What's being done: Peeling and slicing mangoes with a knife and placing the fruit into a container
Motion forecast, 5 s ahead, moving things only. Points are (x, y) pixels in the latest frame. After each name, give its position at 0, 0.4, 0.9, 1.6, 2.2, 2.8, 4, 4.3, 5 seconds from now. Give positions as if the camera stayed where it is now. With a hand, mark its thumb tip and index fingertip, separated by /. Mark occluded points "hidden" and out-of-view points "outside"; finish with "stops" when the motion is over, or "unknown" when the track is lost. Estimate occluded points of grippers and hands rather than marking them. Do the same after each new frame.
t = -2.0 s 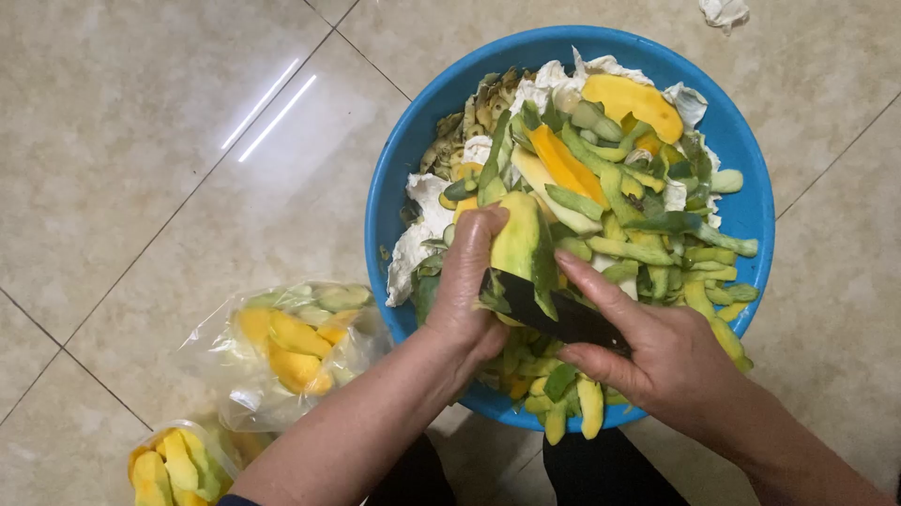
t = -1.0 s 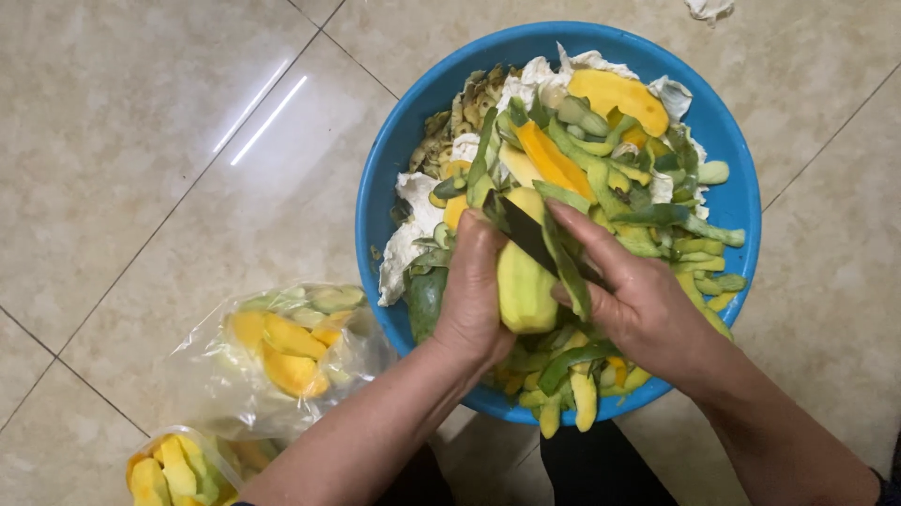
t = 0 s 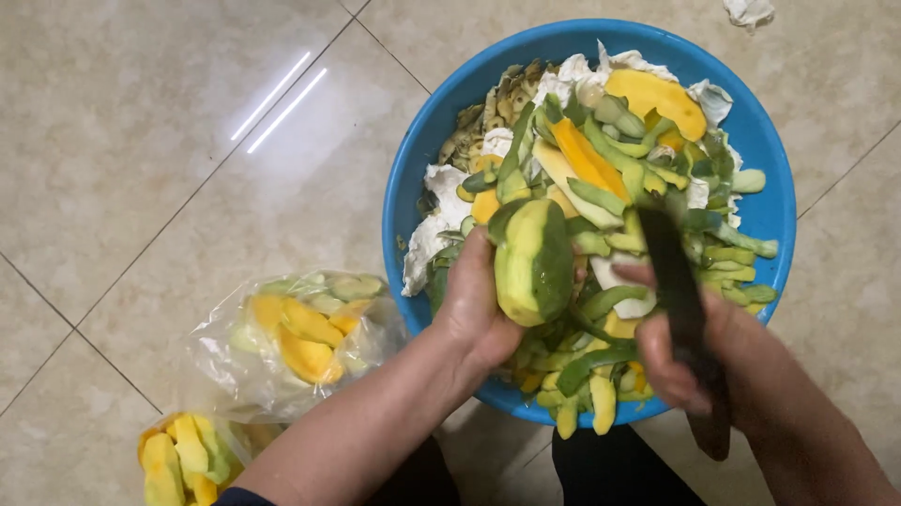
mango: (534, 261) (535, 261) (535, 262) (538, 266) (548, 287) (543, 284) (522, 262) (516, 249) (519, 255)
dark-bladed knife: (686, 320) (590, 347) (580, 332) (580, 305) (597, 292) (600, 296) (649, 322) (582, 348) (573, 318)
left hand: (502, 223)/(547, 217) (503, 220)/(540, 229) (507, 224)/(532, 227) (516, 234)/(523, 226) (535, 242)/(535, 236) (524, 239)/(530, 230) (497, 221)/(533, 193) (491, 210)/(514, 206) (502, 238)/(514, 211)
right hand: (701, 296)/(613, 267) (587, 393)/(579, 294) (576, 376)/(582, 286) (562, 338)/(569, 242) (594, 319)/(587, 234) (590, 331)/(588, 243) (634, 310)/(587, 255) (571, 391)/(582, 284) (559, 356)/(567, 256)

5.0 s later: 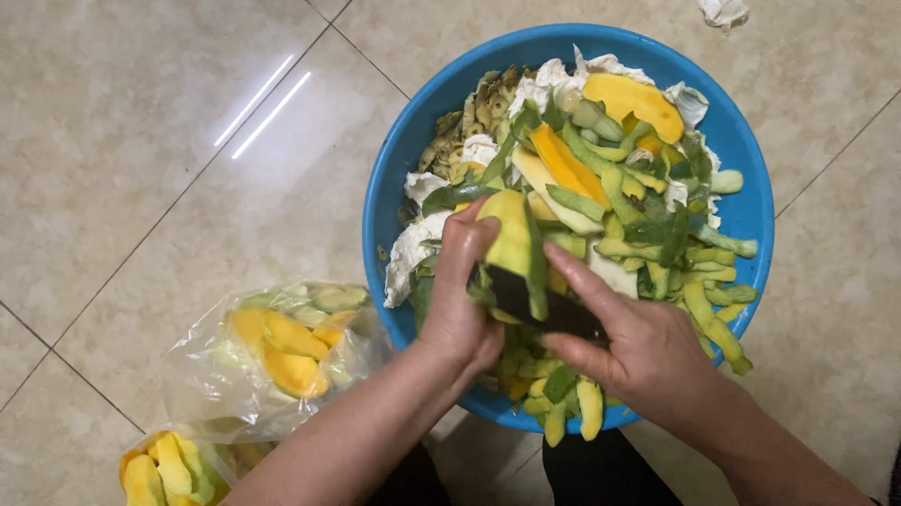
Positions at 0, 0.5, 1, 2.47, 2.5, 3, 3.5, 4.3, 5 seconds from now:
mango: (508, 250) (509, 260) (539, 297) (523, 268) (523, 266) (519, 272) (540, 316) (528, 281) (540, 289)
dark-bladed knife: (563, 312) (574, 303) (604, 259) (589, 302) (588, 300) (608, 317) (609, 271) (613, 317) (620, 304)
left hand: (491, 233)/(502, 206) (485, 236)/(498, 210) (528, 263)/(532, 242) (501, 232)/(524, 213) (500, 234)/(523, 216) (498, 234)/(532, 220) (527, 267)/(535, 264) (512, 243)/(535, 220) (531, 254)/(547, 226)
right hand: (550, 351)/(556, 251) (570, 334)/(574, 245) (601, 284)/(591, 213) (575, 339)/(583, 242) (572, 336)/(582, 239) (601, 348)/(599, 255) (599, 305)/(595, 218) (607, 358)/(608, 257) (608, 345)/(616, 247)

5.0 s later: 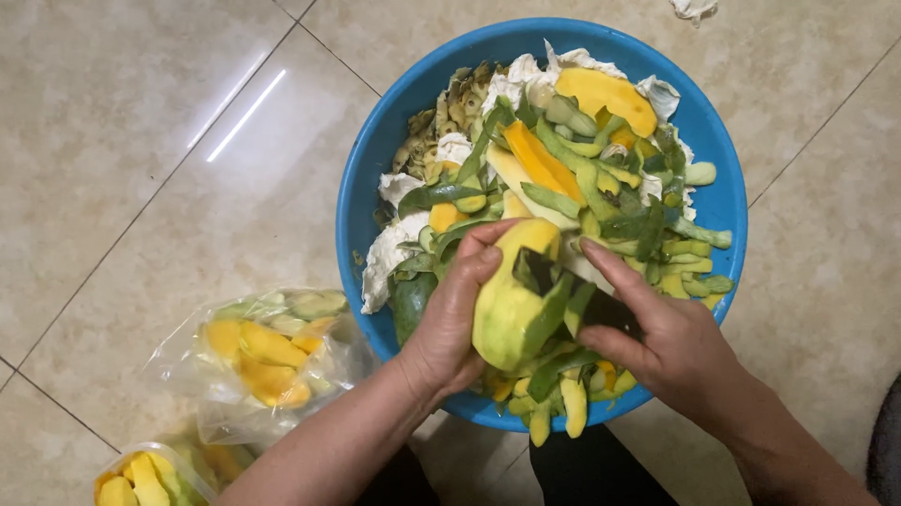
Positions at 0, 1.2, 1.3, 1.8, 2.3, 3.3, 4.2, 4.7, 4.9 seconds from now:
mango: (514, 295) (504, 303) (500, 302) (512, 320) (513, 348) (485, 303) (458, 278) (367, 271) (330, 293)
dark-bladed knife: (594, 305) (588, 311) (586, 304) (623, 230) (594, 277) (652, 275) (744, 164) (364, 329) (343, 341)
left hand: (503, 261)/(519, 231) (486, 257)/(525, 250) (480, 255)/(519, 244) (497, 275)/(536, 263) (514, 302)/(549, 293) (488, 271)/(509, 205) (430, 249)/(461, 208) (319, 260)/(343, 226) (280, 275)/(306, 259)
right hand: (583, 346)/(587, 249) (569, 341)/(581, 245) (570, 339)/(583, 240) (626, 271)/(616, 195) (584, 300)/(579, 225) (660, 336)/(700, 199) (743, 198)/(722, 60) (345, 342)/(339, 277) (335, 358)/(309, 282)

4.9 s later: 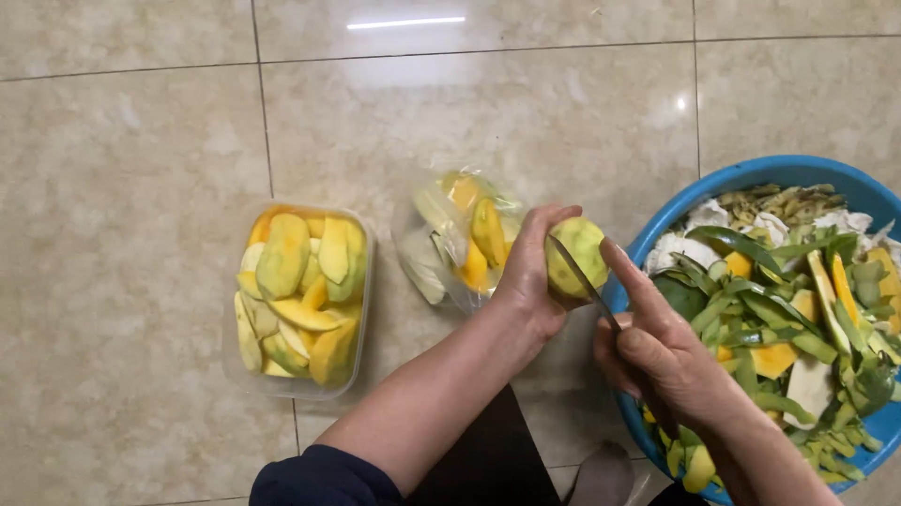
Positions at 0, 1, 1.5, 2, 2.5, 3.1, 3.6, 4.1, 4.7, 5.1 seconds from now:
mango: (576, 259) (544, 249) (545, 255) (543, 262) (547, 272) (544, 287) (554, 289) (548, 297) (541, 337) (539, 364)
dark-bladed knife: (614, 323) (604, 308) (569, 313) (560, 314) (565, 319) (561, 309) (572, 301) (573, 291) (562, 324) (559, 324)
left hand: (558, 209)/(576, 213) (528, 205)/(542, 208) (524, 212)/(540, 220) (527, 215)/(539, 224) (534, 222)/(557, 221) (535, 230)/(562, 237) (530, 231)/(565, 228) (541, 239)/(563, 256) (538, 320)/(566, 295) (528, 347)/(555, 334)
right hand: (622, 339)/(599, 245) (605, 320)/(594, 242) (568, 332)/(574, 253) (558, 330)/(577, 254) (551, 338)/(578, 248) (556, 337)/(564, 256) (568, 323)/(574, 255) (585, 318)/(591, 245) (555, 376)/(565, 280) (555, 373)/(560, 326)

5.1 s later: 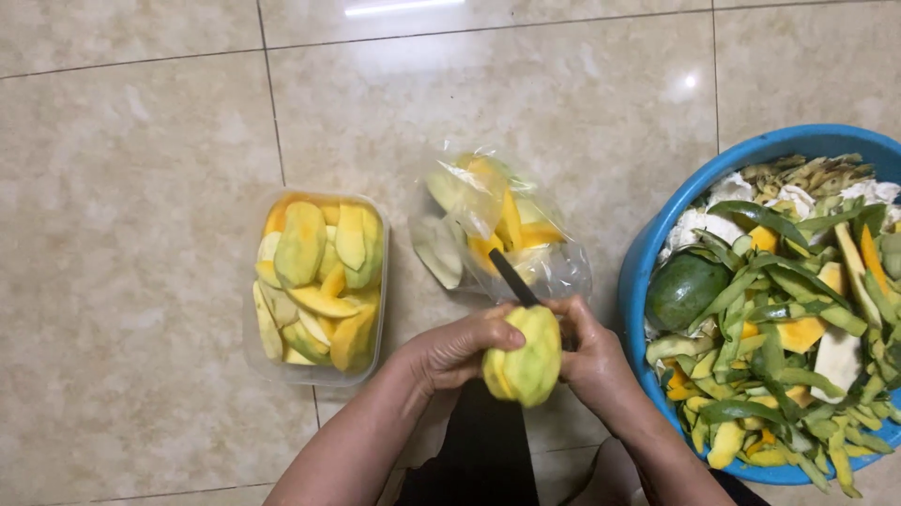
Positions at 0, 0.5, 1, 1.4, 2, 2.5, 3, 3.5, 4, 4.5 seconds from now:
mango: (524, 354) (506, 342) (503, 342) (511, 387) (503, 388) (500, 266) (481, 231) (472, 228) (476, 238) (475, 264)
dark-bladed knife: (541, 312) (565, 304) (579, 275) (565, 328) (623, 300) (719, 295) (524, 367) (532, 341) (529, 321) (530, 307)
clear plastic bag of mango slices: (493, 228) (493, 228) (493, 228) (476, 247) (495, 260) (459, 241) stops
large mango slice: hidden (623, 356) (601, 264) (494, 297) (494, 297) hidden hidden hidden hidden hidden
left hand: (511, 338)/(537, 322) (499, 339)/(542, 302) (520, 356)/(542, 326) (508, 411)/(538, 386) (486, 414)/(548, 380) (471, 230)/(510, 201) (452, 196)/(472, 197) (436, 195)/(467, 199) (442, 208)/(473, 203) (446, 226)/(477, 228)
right hand: (540, 361)/(541, 314) (579, 325)/(556, 283) (565, 299)/(559, 229) (548, 343)/(544, 271) (600, 339)/(626, 246) (668, 303)/(762, 229) (514, 396)/(527, 305) (519, 367)/(538, 289) (514, 338)/(531, 264) (518, 333)/(527, 256)

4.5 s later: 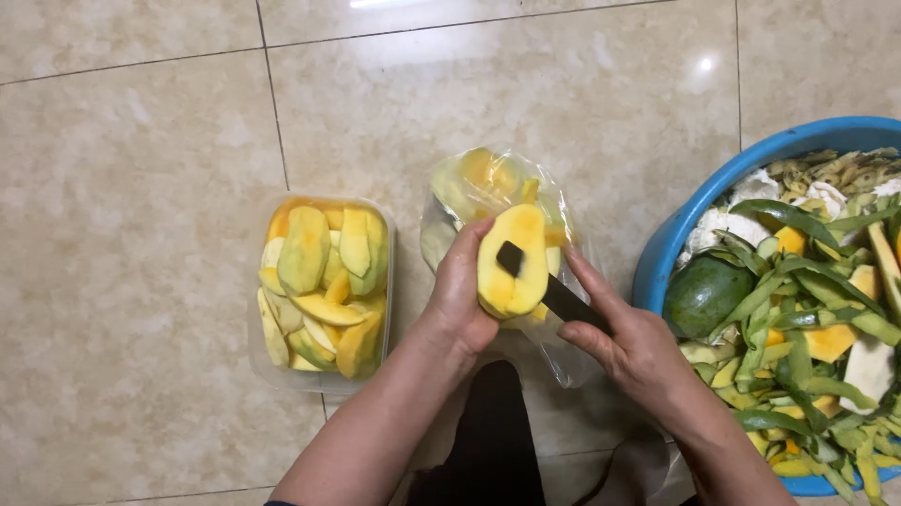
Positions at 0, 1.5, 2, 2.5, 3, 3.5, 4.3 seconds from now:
mango: (512, 261) (462, 283) (402, 270) (436, 288) (461, 275) (489, 282) (497, 304)
dark-bladed knife: (572, 306) (565, 250) (611, 258) (630, 319) (523, 365) (521, 330) (535, 291)
left hand: (483, 222)/(514, 224) (439, 237)/(475, 206) (370, 231)/(414, 184) (414, 253)/(463, 216) (438, 246)/(479, 234) (461, 257)/(492, 256) (474, 274)/(502, 269)
right hand: (559, 334)/(568, 253) (551, 270)/(554, 229) (602, 288)/(605, 224) (609, 320)/(607, 244) (521, 402)/(523, 308) (515, 360)/(513, 281) (530, 319)/(534, 240)

